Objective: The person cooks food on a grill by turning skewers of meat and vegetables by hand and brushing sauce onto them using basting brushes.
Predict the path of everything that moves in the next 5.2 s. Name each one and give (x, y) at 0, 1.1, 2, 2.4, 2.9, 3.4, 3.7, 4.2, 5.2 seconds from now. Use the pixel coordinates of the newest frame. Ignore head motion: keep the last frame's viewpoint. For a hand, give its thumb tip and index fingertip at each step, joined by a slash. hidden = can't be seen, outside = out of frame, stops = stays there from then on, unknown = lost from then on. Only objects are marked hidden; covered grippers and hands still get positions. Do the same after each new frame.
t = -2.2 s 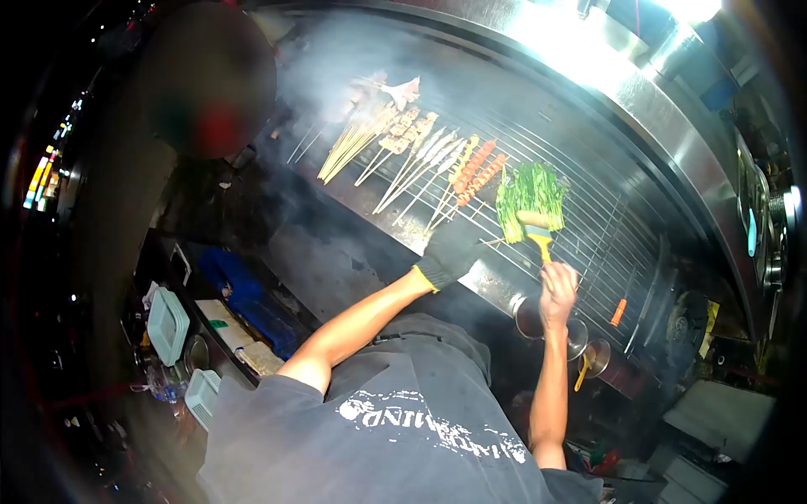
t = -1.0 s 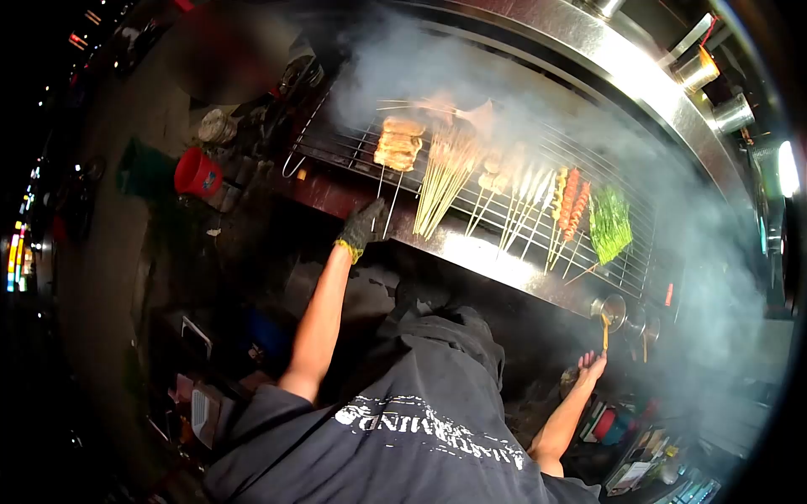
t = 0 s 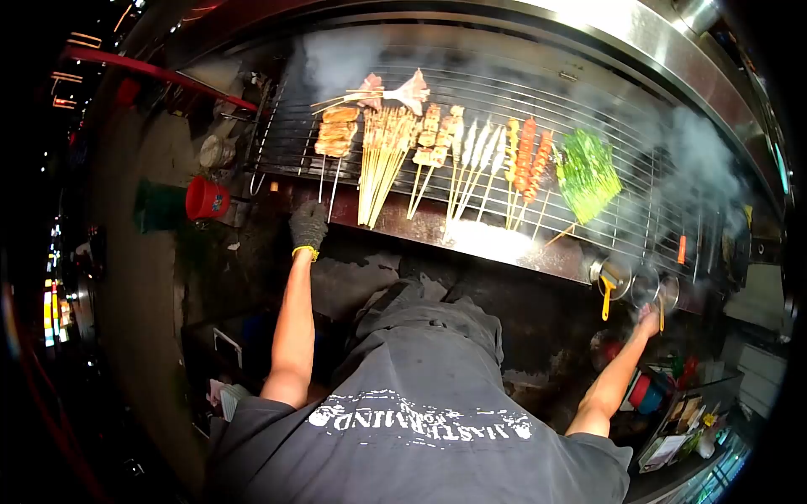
dark wooden-handled basting brush: (646, 300) (299, 151) (386, 156) (394, 153) (381, 128) (398, 107) (402, 121) (401, 116) (416, 138)
pale chicken wing skewer: (411, 92) (411, 92) (411, 92) (411, 92) (366, 83) (393, 80) (391, 68) (355, 61) (291, 130)
left hand: (321, 205)/(322, 209) (313, 207)/(314, 210) (350, 97)/(350, 82) (355, 93)/(356, 89) (311, 120)/(314, 121) (343, 102)/(344, 109) (343, 95)/(343, 103) (301, 102)/(304, 108) (282, 153)/(285, 154)
right hand: (657, 306)/(652, 301) (303, 202)/(296, 180) (400, 194)/(411, 187) (408, 196)/(418, 188) (395, 169)/(404, 160) (425, 135)/(425, 133) (428, 146)/(427, 143) (424, 145)/(426, 139) (435, 178)/(439, 171)

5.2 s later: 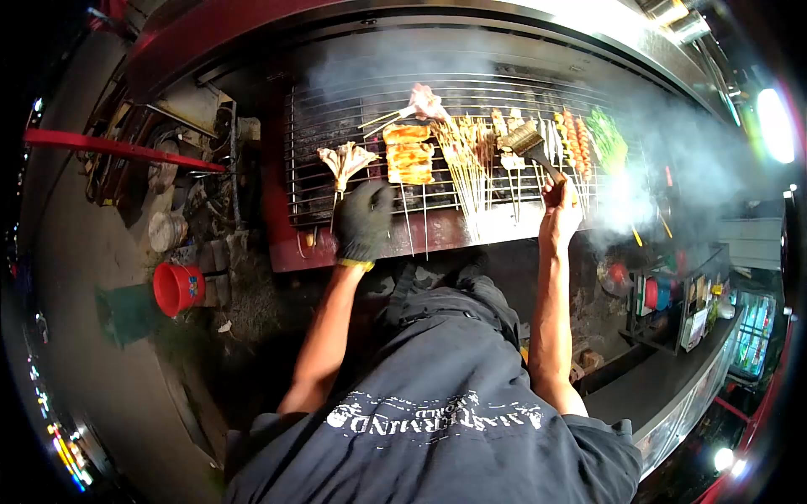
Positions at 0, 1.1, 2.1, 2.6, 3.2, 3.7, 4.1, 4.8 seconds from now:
dark wooden-handled basting brush: (531, 147) (561, 170) (512, 154) (547, 174) (567, 188) (558, 154) (535, 119) (557, 143)
pale chicken wing skewer: (345, 161) (345, 161) (345, 162) (357, 99) (460, 90) stops
left hand: (387, 189)/(382, 190) (479, 112)/(472, 115) (341, 224)/(329, 223) (327, 165)/(333, 172) (412, 99)/(405, 94) (513, 232)/(516, 219) (526, 217)/(528, 213) (524, 217)/(526, 223)
right hand: (570, 183)/(561, 175) (593, 210)/(584, 200) (562, 186)/(552, 179) (587, 211)/(579, 202) (601, 226)/(593, 218) (602, 169)/(592, 169) (568, 112)/(561, 116) (595, 147)/(585, 149)

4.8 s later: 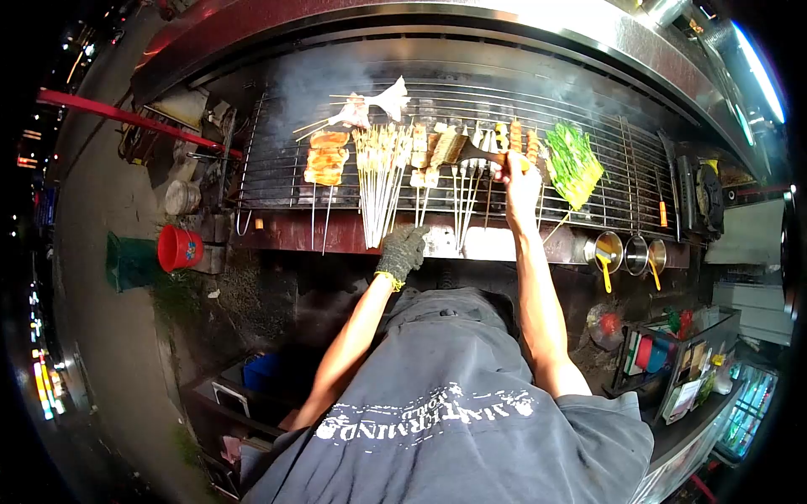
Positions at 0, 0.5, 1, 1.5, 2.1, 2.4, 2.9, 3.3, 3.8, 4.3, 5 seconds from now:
dark wooden-handled basting brush: (459, 149) (449, 162) (632, 218) (638, 265) (641, 264) (658, 231) (476, 152) (487, 144) (523, 200) (650, 264) (643, 272)
left hand: (423, 229)/(428, 236) (422, 219)/(428, 222) (464, 243)/(473, 238) (478, 239)/(482, 238) (471, 234)/(477, 238) (472, 231)/(476, 229) (463, 240)/(473, 238) (468, 245)/(472, 240) (466, 249)/(469, 251) (528, 233)/(529, 233) (509, 227)/(513, 227)
right hand: (512, 153)/(501, 156) (500, 163)/(489, 165) (651, 252)/(646, 246) (650, 270)/(646, 271) (655, 272)/(651, 272) (669, 257)/(668, 250) (487, 194)/(474, 175) (495, 196)/(484, 175) (549, 237)/(548, 224) (658, 273)/(658, 273) (563, 245)/(563, 239)

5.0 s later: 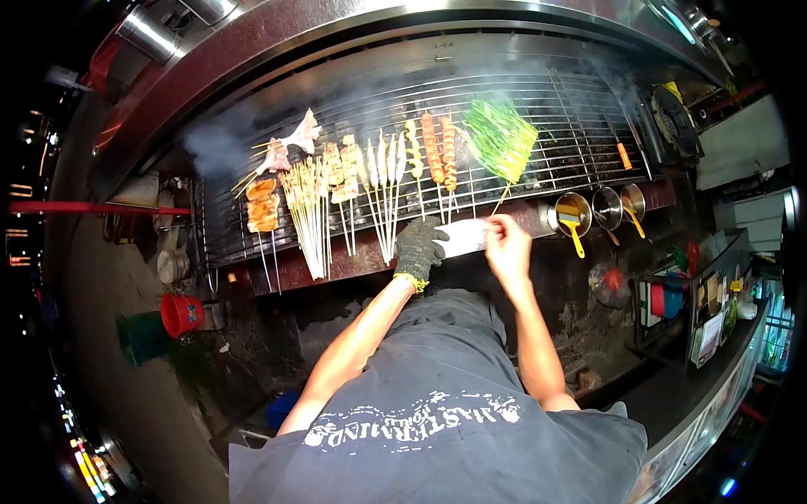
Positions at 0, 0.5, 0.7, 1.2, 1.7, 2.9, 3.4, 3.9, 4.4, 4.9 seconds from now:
dark wooden-handled basting brush: (608, 224) (608, 224) (608, 224) (608, 224) (608, 224) (610, 214) (591, 149) (422, 193) (433, 187) (481, 181)
spiral-cut sausage skewer: (449, 154) (448, 152) (449, 153) (448, 151) (447, 150) (446, 151) (443, 152) (446, 150) (436, 143) (440, 152)
left hand: (434, 224)/(441, 223) (442, 242)/(437, 236) (437, 229)/(439, 222) (441, 220)/(446, 217) (446, 225)/(451, 227) (447, 213)/(453, 219) (440, 230)/(451, 226) (445, 240)/(452, 226) (450, 231)/(456, 225) (466, 259)/(476, 257)
right hand: (495, 227)/(495, 220) (443, 223)/(449, 230) (445, 223)/(448, 231) (456, 219)/(449, 228) (459, 218)/(454, 228) (616, 214)/(616, 216) (612, 161)/(611, 158) (450, 240)/(434, 226) (453, 231)/(443, 219) (522, 216)/(519, 203)

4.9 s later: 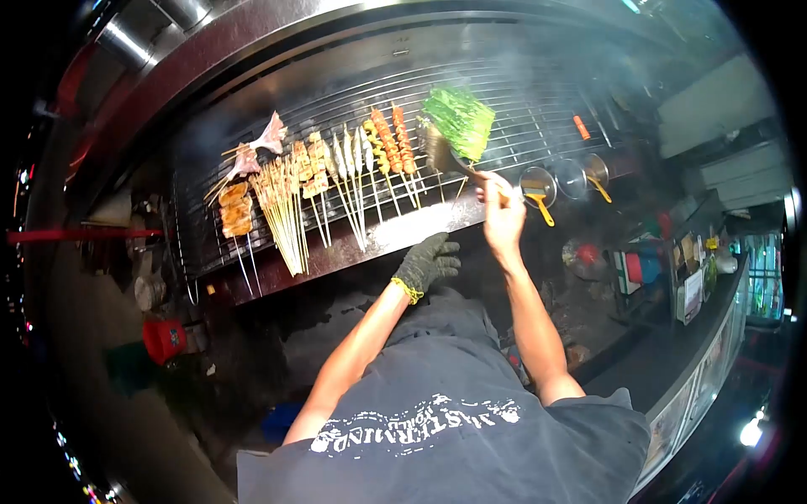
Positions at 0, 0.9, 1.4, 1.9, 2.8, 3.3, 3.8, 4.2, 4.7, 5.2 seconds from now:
yellow-handled basting brush with blue band: (538, 200) (538, 200) (538, 200) (538, 200) (551, 190) (566, 189) (531, 107) (481, 114) (525, 147) (578, 155)
dark wooden-handled basting brush: (446, 155) (578, 187) (576, 186) (587, 194) stops
leafy greens skewer: (460, 122) (460, 122) (460, 122) (460, 122) (464, 130) (446, 108) (454, 133) (465, 140) (474, 143) (501, 75)
left hand: (439, 235)/(449, 233) (455, 182)/(449, 188) (448, 186)/(441, 193) (457, 192)/(440, 194) (496, 178)/(488, 180) (477, 138)/(469, 138) (490, 170)/(483, 170) (490, 182)/(486, 181) (496, 185)/(492, 181) (553, 102)/(552, 112)
right hand: (488, 183)/(484, 172) (587, 196)/(584, 194) (588, 198)/(584, 196) (596, 209)/(607, 211) (570, 192)/(569, 191) (587, 192)/(583, 189) (567, 115)/(561, 109) (513, 110)/(507, 107) (560, 149)/(554, 144) (613, 171)/(607, 164)

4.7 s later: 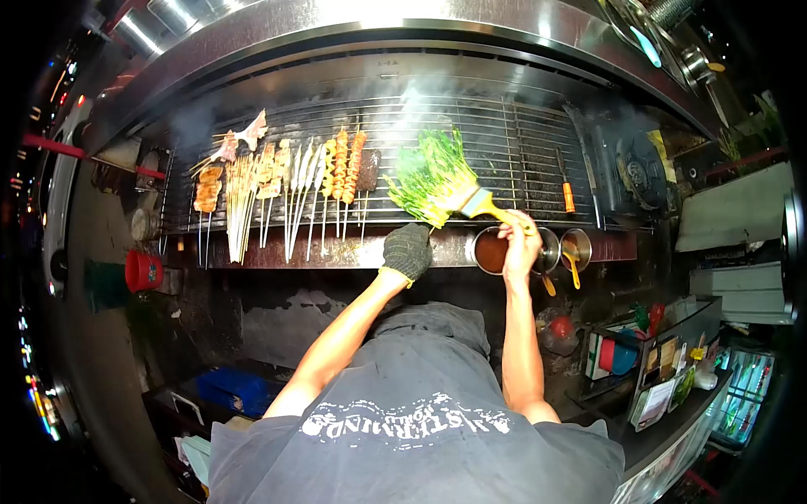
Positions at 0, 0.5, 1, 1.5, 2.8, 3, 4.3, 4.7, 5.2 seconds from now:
yellow-handled basting brush with blue band: (482, 204) (544, 228) (505, 209) (443, 160) (508, 186) (501, 168) (466, 164) (477, 161) (439, 183)
leafy greens skewer: (429, 186) (468, 119) (426, 164) (418, 169) (412, 106) (414, 127) (406, 161) (383, 143) (396, 171)
left hand: (428, 238)/(427, 232) (502, 162)/(499, 174) (429, 218)/(427, 231) (427, 227)/(424, 242) (388, 153)/(385, 156) (388, 173)/(382, 174) (394, 208)/(390, 205) (368, 178)/(361, 176) (400, 219)/(394, 214)
right hand: (514, 218)/(510, 209) (575, 258)/(571, 248) (543, 222)/(535, 215) (482, 148)/(473, 152) (555, 197)/(543, 194) (535, 187)/(531, 179) (491, 209)/(492, 197) (496, 202)/(496, 189) (463, 212)/(459, 203)

